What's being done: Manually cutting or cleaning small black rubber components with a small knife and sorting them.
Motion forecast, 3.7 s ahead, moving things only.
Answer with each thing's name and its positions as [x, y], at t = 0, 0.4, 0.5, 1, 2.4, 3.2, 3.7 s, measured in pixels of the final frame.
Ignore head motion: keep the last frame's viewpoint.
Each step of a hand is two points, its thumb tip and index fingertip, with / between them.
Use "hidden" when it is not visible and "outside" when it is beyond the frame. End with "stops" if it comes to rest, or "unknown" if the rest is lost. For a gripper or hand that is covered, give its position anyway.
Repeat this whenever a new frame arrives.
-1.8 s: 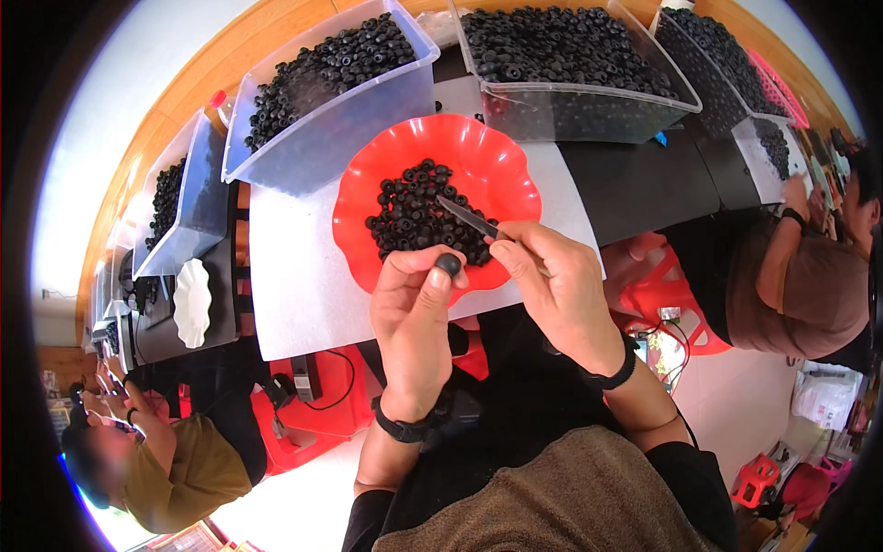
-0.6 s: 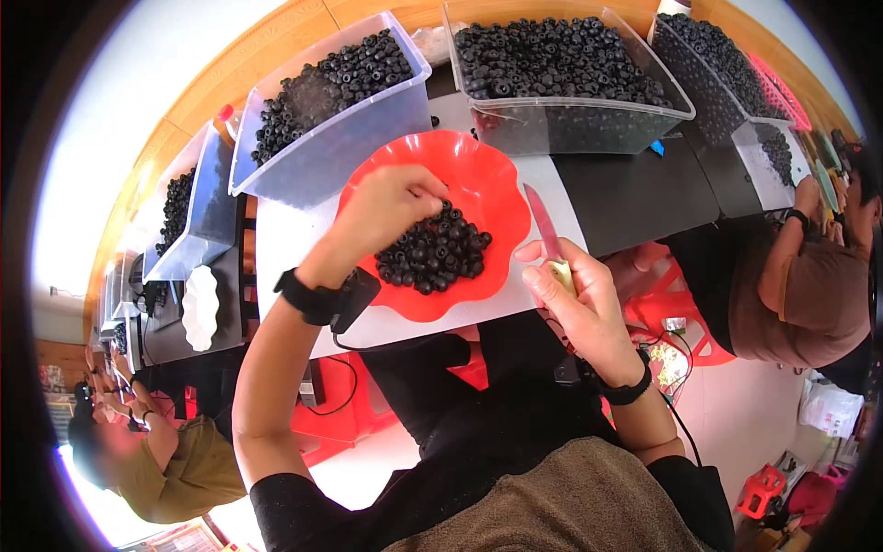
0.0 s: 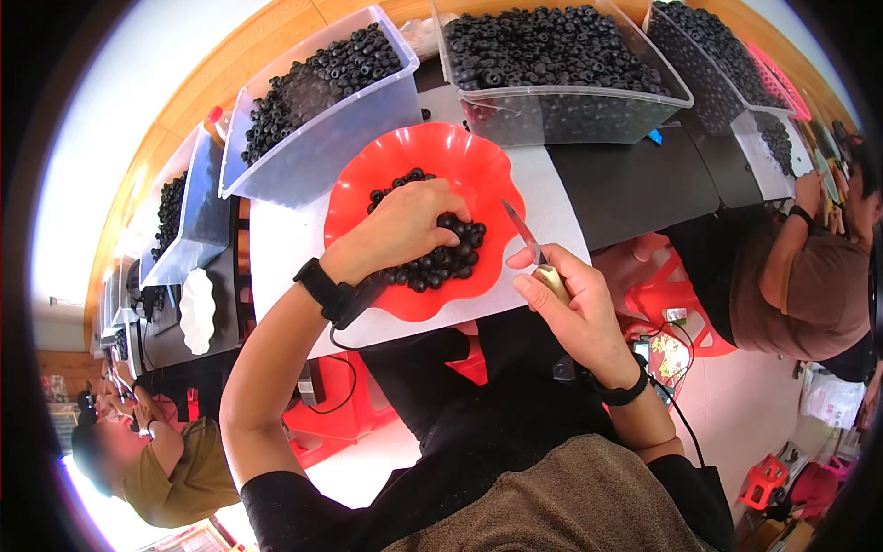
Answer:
small knife with pale handle: [538, 258] [542, 257] [533, 256] [476, 290] [466, 304] [461, 283] [506, 267]
black rubber ring: hidden [449, 198] [453, 223] [446, 278] [427, 283] [451, 305] [484, 305]
left hand: [449, 234]/[459, 217] [449, 207]/[449, 207] [447, 231]/[455, 229] [440, 292]/[458, 272] [419, 295]/[414, 285] [436, 304]/[436, 282] [469, 301]/[472, 277]
right hand: [519, 281]/[516, 267] [524, 279]/[520, 265] [514, 278]/[511, 257] [464, 301]/[449, 270] [462, 317]/[476, 292] [448, 317]/[446, 306] [487, 284]/[477, 293]

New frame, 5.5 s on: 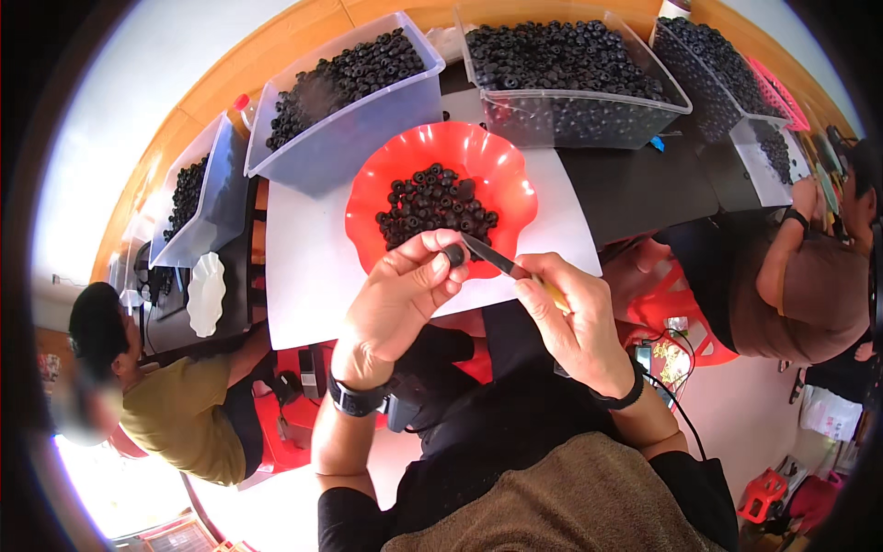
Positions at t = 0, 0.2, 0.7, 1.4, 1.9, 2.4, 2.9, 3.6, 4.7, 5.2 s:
small knife with pale handle: [519, 273] [486, 300] [470, 300] [489, 256] [473, 304] [476, 273] [471, 286] [564, 250] [576, 271] [522, 273]
black rubber ring: [454, 255] [434, 270] [425, 279] [439, 292] [438, 285] [454, 309] [461, 302] [331, 85] hidden hidden
left hand: [441, 258]/[456, 240] [421, 277]/[431, 253] [413, 291]/[416, 272] [424, 293]/[422, 287] [425, 294]/[421, 280] [441, 302]/[436, 278] [449, 301]/[449, 263] [312, 113]/[317, 102] [429, 193]/[434, 181] [434, 236]/[450, 222]
right hand: [519, 284]/[520, 273] [480, 315]/[492, 292] [462, 316]/[475, 290] [484, 268]/[494, 255] [469, 321]/[481, 298] [472, 291]/[486, 273] [466, 306]/[466, 289] [545, 268]/[538, 278] [561, 284]/[552, 291] [523, 287]/[525, 275]

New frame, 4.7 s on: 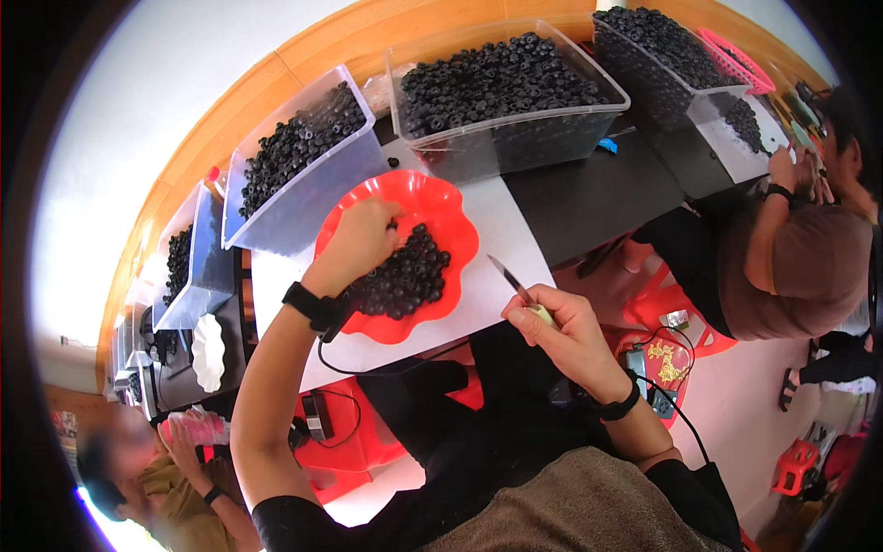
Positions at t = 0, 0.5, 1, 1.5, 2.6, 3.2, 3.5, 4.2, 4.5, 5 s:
small knife with pale handle: [527, 297] [468, 308] [447, 328] [436, 325] [479, 298] [531, 280] [543, 279] [490, 294] [462, 317] [450, 322]
black rubber ring: hidden [402, 286] [403, 308] [398, 312] [465, 340] hidden hidden hidden hidden hidden
black rubber ring: hidden hidden hidden hidden hidden hidden hidden [415, 263] [416, 289] [408, 302]
left hand: [390, 238]/[394, 225] [383, 285]/[398, 269] [390, 318]/[395, 302] [388, 322]/[388, 311] [449, 332]/[453, 311] [386, 196]/[384, 184] [422, 232]/[418, 224] [404, 266]/[425, 252] [402, 293]/[422, 272] [391, 307]/[399, 294]
right hand: [511, 312]/[507, 319] [468, 322]/[473, 310] [440, 345]/[453, 323] [435, 337]/[443, 318] [465, 318]/[464, 325] [513, 296]/[513, 302] [526, 296]/[526, 302] [491, 306]/[486, 307] [455, 333]/[464, 311] [444, 341]/[456, 316]

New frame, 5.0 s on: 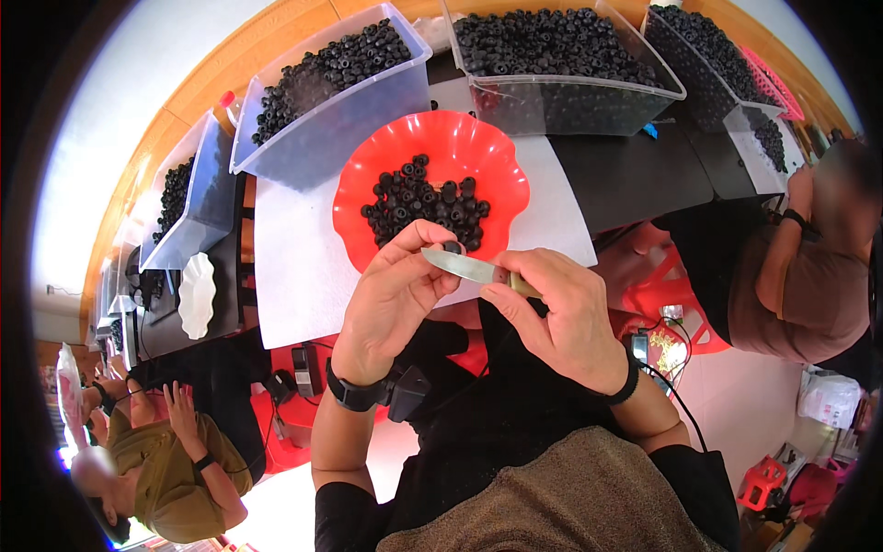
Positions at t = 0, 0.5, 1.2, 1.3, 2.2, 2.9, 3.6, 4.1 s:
small knife with pale handle: [498, 275] [508, 257] [482, 282] [488, 298] [495, 286] [494, 279] [499, 261] [499, 270]
black rubber ring: [451, 248] [450, 265] [466, 262] [468, 263] [461, 258] [457, 259] [466, 277] [480, 309]
left hand: [430, 251]/[442, 237] [437, 262]/[444, 240] [449, 263]/[458, 230] [451, 262]/[459, 230] [447, 265]/[449, 250] [448, 269]/[445, 257] [456, 280]/[458, 269] [471, 310]/[459, 271]
right hand: [489, 294]/[505, 268] [502, 279]/[514, 254] [482, 288]/[472, 245] [487, 289]/[473, 247] [486, 304]/[503, 280] [485, 295]/[503, 276] [485, 283]/[500, 261] [492, 295]/[485, 295]

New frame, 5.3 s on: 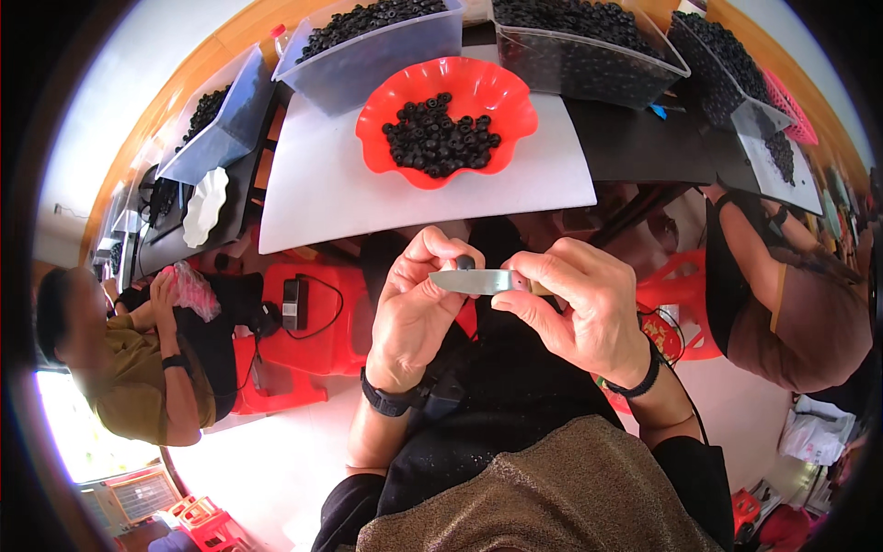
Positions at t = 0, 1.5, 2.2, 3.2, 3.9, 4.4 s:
small knife with pale handle: [512, 282] [475, 222] [467, 190] [470, 178] [557, 149] [582, 165]
black rubber ring: [466, 262] [431, 204] [423, 195] [449, 190] outside hidden
left hand: [445, 275]/[451, 257] [414, 212]/[419, 203] [409, 194]/[407, 187] [440, 191]/[431, 170] outside [144, 147]/[820, 347]
right hand: [506, 296]/[521, 269] [459, 241]/[477, 213] [456, 204]/[474, 187] [450, 187]/[457, 182] [533, 159]/[523, 175] [559, 173]/[548, 183]

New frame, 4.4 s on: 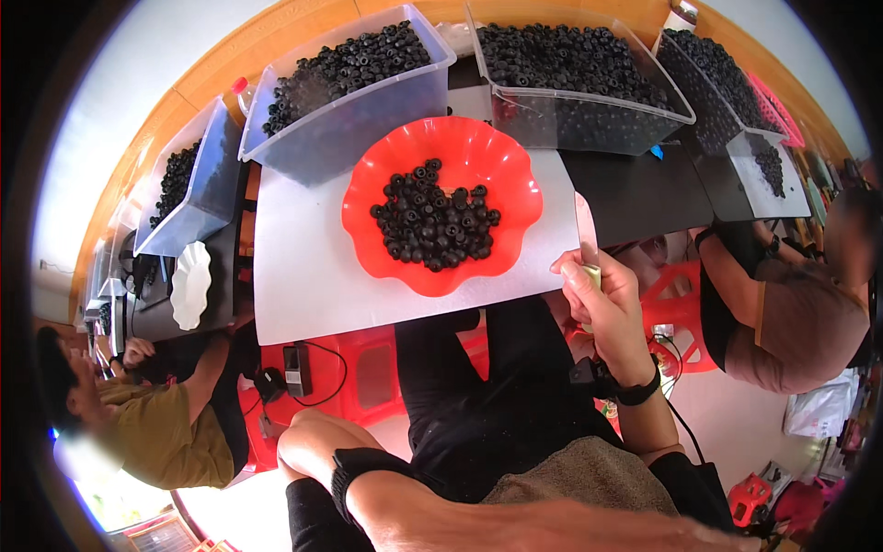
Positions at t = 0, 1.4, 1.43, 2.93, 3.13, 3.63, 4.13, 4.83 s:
small knife with pale handle: [589, 257] [600, 272] [599, 269] [530, 244] [509, 274] [485, 305] [482, 288] [573, 253]
black rubber ring: hidden hidden hidden [437, 315] [440, 297] [445, 306] [454, 303] [357, 19]
left hand: outside [475, 178]/[467, 167] [477, 177]/[470, 166] [424, 319]/[426, 306] [426, 300]/[427, 287] [431, 304]/[430, 290] [444, 301]/[445, 270] [335, 26]/[348, 26]
right hand: [566, 268]/[554, 276] [583, 284]/[570, 287] [582, 283]/[569, 284] [522, 257]/[533, 248] [507, 287]/[516, 273] [479, 322]/[495, 296] [469, 313]/[477, 285] [551, 265]/[534, 272]

